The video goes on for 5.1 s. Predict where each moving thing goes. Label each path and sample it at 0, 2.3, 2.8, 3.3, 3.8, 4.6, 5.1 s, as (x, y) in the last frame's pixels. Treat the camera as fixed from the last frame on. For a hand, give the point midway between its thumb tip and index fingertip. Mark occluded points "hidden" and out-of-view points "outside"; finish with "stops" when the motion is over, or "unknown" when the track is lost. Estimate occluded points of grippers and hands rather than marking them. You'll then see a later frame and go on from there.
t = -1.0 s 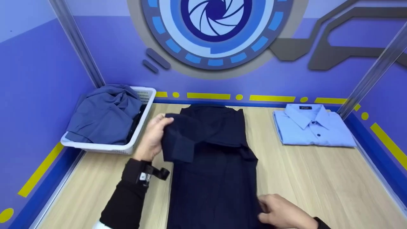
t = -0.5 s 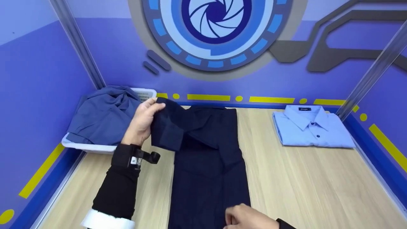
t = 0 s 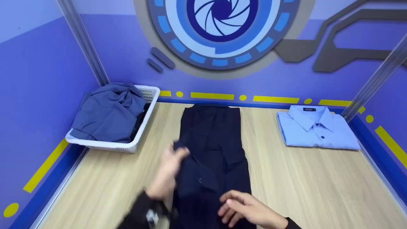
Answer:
left hand: (187, 148) (205, 149) (208, 142) (227, 139) (232, 139) (233, 133) (198, 170)

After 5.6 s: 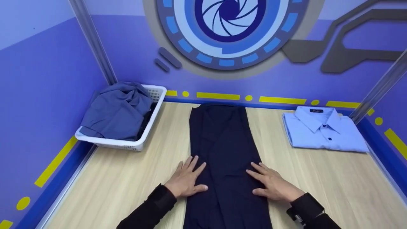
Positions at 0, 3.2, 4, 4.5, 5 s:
dark navy button-up shirt: (225, 165) (236, 167) stops
left hand: (209, 177) (210, 226) (213, 202) (213, 217) (217, 211)
right hand: (252, 183) (270, 228) outside (244, 228) (247, 214)

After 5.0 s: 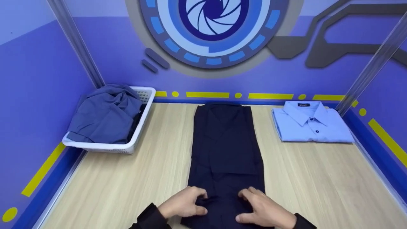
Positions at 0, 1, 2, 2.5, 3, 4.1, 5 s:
left hand: (210, 209) (205, 200) (226, 195) (238, 204) (235, 209) (201, 193) (204, 208)
right hand: (239, 209) (248, 196) (252, 201) (252, 199) (256, 200) (263, 204) (249, 219)

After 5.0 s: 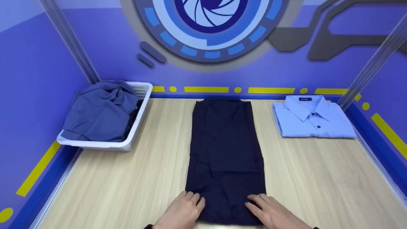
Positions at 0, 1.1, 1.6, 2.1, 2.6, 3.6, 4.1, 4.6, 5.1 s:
dark navy button-up shirt: (226, 160) (225, 162) (225, 153) (225, 149) (225, 148) (225, 151) stops
left hand: (203, 207) (201, 175) (199, 142) (200, 143) (199, 140) (206, 151) (200, 140) (197, 149) (195, 158)
right hand: (249, 217) (271, 184) (256, 150) (255, 150) (256, 146) (249, 152) (251, 145) (252, 154) (255, 159)

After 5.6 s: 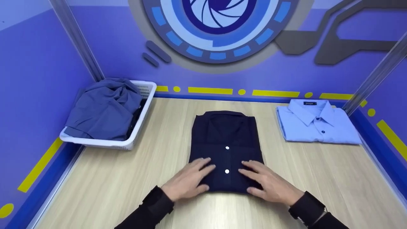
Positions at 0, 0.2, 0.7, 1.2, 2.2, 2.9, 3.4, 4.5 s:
dark navy button-up shirt: (226, 153) (226, 153) (227, 153) (227, 158) (225, 181) (227, 183) (227, 182) (225, 165)
left hand: (213, 176) (213, 185) (211, 178) (209, 185) (202, 216) (194, 212) (193, 184) (198, 152)
right hand: (246, 180) (248, 185) (252, 183) (256, 191) (262, 224) (268, 221) (273, 188) (258, 158)

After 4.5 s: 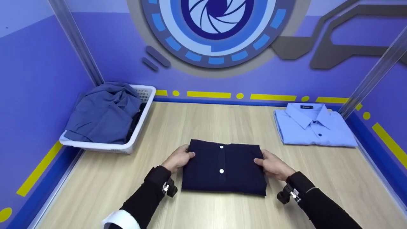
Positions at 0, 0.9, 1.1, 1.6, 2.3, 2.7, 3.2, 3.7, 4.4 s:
dark navy button-up shirt: (224, 168) (223, 168) (223, 168) (223, 169) (221, 179) (227, 186) (239, 186) (238, 187) (235, 189)
left hand: (197, 155) (208, 166) (207, 166) (207, 171) (217, 207) (228, 216) (250, 228) (240, 175) (230, 178)
right hand: (257, 161) (247, 177) (246, 185) (252, 182) (251, 167) (252, 164) (252, 168) (261, 190) (254, 191)

